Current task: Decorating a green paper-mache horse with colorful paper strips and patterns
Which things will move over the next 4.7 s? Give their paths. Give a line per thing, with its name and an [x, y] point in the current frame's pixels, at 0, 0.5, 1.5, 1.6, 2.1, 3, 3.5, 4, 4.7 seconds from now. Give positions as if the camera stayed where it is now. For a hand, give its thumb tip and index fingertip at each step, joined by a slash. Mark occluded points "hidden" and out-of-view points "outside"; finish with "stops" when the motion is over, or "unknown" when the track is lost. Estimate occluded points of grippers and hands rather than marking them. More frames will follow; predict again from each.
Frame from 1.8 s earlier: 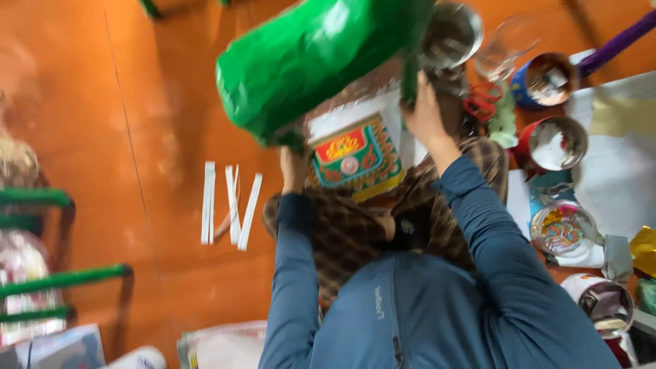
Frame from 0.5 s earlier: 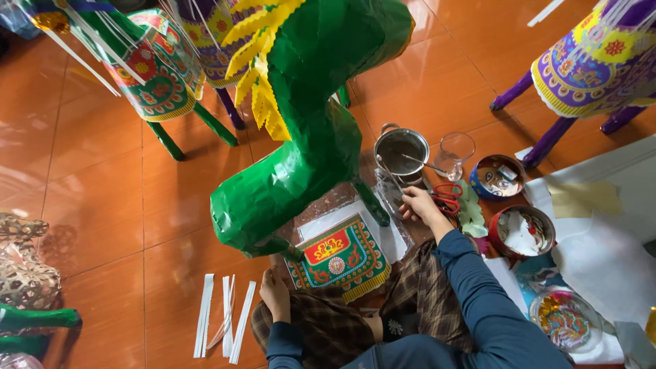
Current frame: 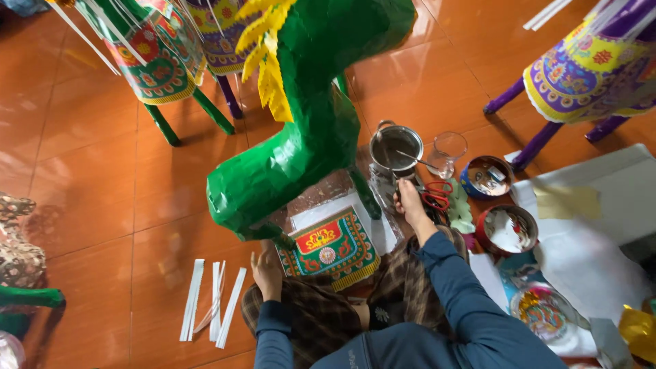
green paper-mache horse: [302, 146] [306, 131] [311, 131] [309, 134] [310, 132] [308, 144] [308, 149] [320, 137] [333, 132]
glue brush stick: [392, 166] [396, 138] [385, 55] [366, 64] [443, 88] [407, 164] [399, 177] [427, 181] [291, 223]
left hand: [271, 259]/[267, 244] [295, 234]/[268, 221] [295, 225]/[280, 222] [295, 225]/[280, 222] [297, 223]/[283, 222] [299, 231]/[287, 228] [297, 235]/[285, 231] [300, 231]/[281, 228] [296, 236]/[281, 232]
right hand: [400, 181]/[397, 182] [420, 178]/[410, 167] [398, 124]/[397, 95] [392, 124]/[389, 98] [427, 136]/[431, 121] [410, 188]/[410, 173] [404, 182]/[400, 181] [426, 208]/[432, 203] [313, 236]/[310, 233]

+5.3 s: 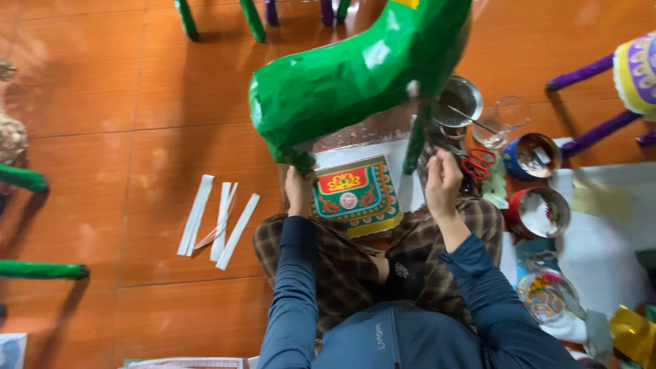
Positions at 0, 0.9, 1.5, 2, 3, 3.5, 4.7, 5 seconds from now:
green paper-mache horse: [379, 67] [358, 71] [354, 73] [355, 73] [345, 83] [361, 57] [340, 69] [340, 69]
glue brush stick: [422, 123] [336, 156] [430, 106] [456, 96] [436, 126] [506, 57] [385, 183] [367, 182]
left hand: [316, 171]/[302, 166] [314, 172]/[298, 166] [314, 172]/[300, 168] [315, 170]/[302, 168] [310, 175]/[297, 171] [317, 160]/[299, 157] [338, 196]/[328, 177] [330, 197]/[325, 182]
right hand: [432, 157]/[426, 150] [357, 166]/[348, 160] [425, 138]/[423, 132] [456, 125]/[456, 126] [447, 146]/[441, 139] [493, 111]/[491, 97] [407, 209]/[400, 195] [387, 202]/[378, 194]

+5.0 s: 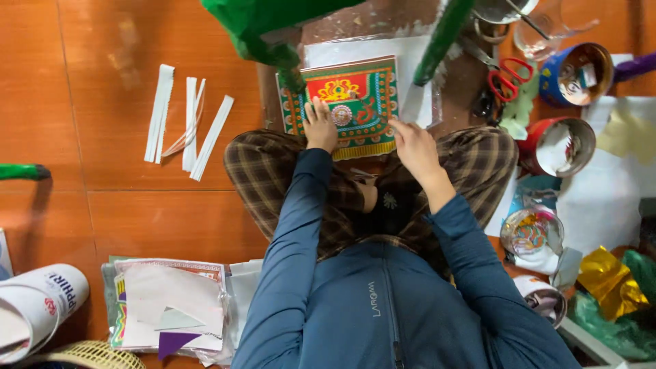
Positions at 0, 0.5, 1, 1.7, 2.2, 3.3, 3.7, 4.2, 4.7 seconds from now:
green paper-mache horse: [308, 8] [308, 8] [308, 8] [308, 8] [308, 8] outside outside outside outside
glue brush stick: [377, 108] [359, 153] [365, 102] [383, 101] [461, 71] [489, 46] stops
left hand: [329, 114]/[325, 95] [324, 125]/[323, 102] [331, 143]/[322, 99] [342, 132]/[328, 100] [342, 126]/[331, 101] [309, 90]/[287, 81] [303, 93]/[289, 84] [292, 105]/[277, 100] [306, 104]/[301, 103]
right hand: [396, 134]/[388, 122] [394, 166]/[382, 159] [386, 132]/[375, 115] [388, 129]/[384, 120] [472, 85]/[466, 80] [414, 57]/[441, 18] [425, 76]/[452, 38] [502, 179]/[505, 169] [557, 248]/[548, 252]

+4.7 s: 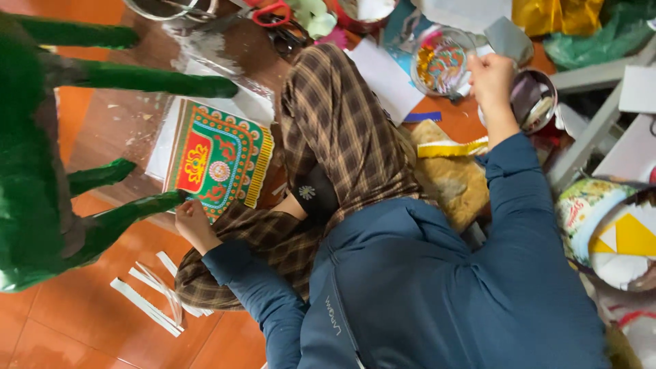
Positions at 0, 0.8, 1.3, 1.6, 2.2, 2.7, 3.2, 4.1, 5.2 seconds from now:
pale green paper cutout: hidden hidden hidden [316, 26] [284, 62] [250, 169] [227, 173] [225, 165] [239, 166]
left hand: [194, 198]/[192, 201] [204, 193]/[195, 195] [219, 201]/[209, 199] [224, 193]/[214, 193] [228, 179]/[223, 174] [244, 164]/[234, 158] [211, 176]/[219, 172] [234, 159]/[209, 151] [224, 165]/[213, 152]
right hand: [468, 58]/[467, 69] [410, 117]/[408, 118] [337, 47]/[333, 41] [321, 31]/[324, 26] [281, 83]/[275, 84] [252, 210]/[239, 208] [237, 185]/[240, 180] [249, 180]/[254, 173] [273, 190]/[253, 188]

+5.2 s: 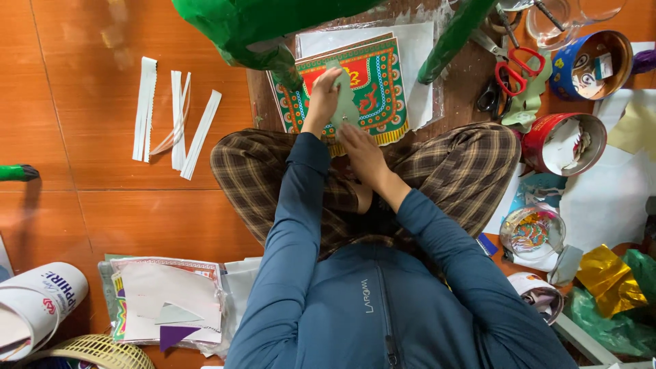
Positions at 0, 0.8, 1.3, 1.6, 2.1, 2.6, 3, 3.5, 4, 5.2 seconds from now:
green paper-mache horse: [287, 15] [287, 15] [287, 15] [287, 15] [287, 15] [287, 15] [287, 15] [287, 15] outside outside
patterned green and red saddle paper: [348, 94] [348, 94] [353, 79] [389, 72] [372, 48] outside outside outside outside outside
pale green paper cutout: [343, 100] [333, 78] [349, 67] [354, 62] [366, 51] outside outside hidden hidden outside
left hand: [335, 85]/[342, 68] [342, 109]/[338, 99] [356, 86]/[326, 16] [374, 73]/[364, 68] [236, 38]/[240, 34] outside outside outside outside outside
right hand: [347, 150]/[339, 131] [368, 60]/[371, 53] [384, 86]/[371, 52] [413, 84]/outside outside outside outside outside outside outside

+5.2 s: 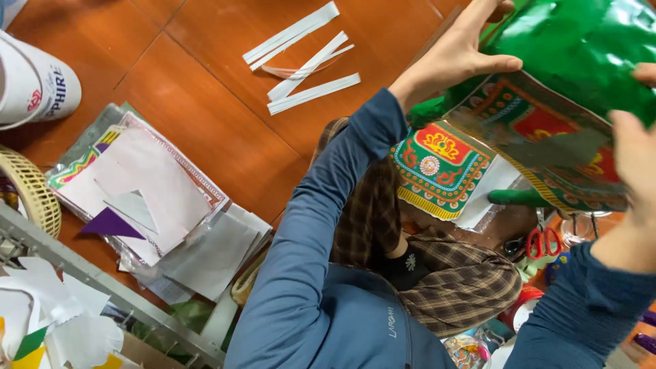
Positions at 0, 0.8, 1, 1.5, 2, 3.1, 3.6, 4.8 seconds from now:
green paper-mache horse: [584, 56] [640, 32] stops
glue brush stick: hidden hidden hidden [590, 188] [579, 168] [487, 180] [489, 179] [598, 167]
patterned green and red saddle paper: [548, 138] [562, 83] stops
pale green paper cutout: [554, 149] [552, 78] stops
white paper strip: [291, 35] [288, 50] [284, 48] [348, 62] [431, 137] [474, 157] [471, 163] [387, 87]
left hand: [520, 70]/outside [349, 22]/[340, 17] [351, 20]/[344, 15] [355, 62]/[354, 47] [444, 149]/[450, 147] [479, 144]/[500, 123] [470, 144]/[497, 122] [372, 72]/[369, 43]
right hand: [619, 119]/[638, 81] [454, 273]/[457, 270] [511, 256]/[517, 253] [556, 208]/[573, 196] [549, 188]/[563, 180] [481, 227]/[482, 211] [480, 226]/[482, 210] [430, 94]/[443, 86]

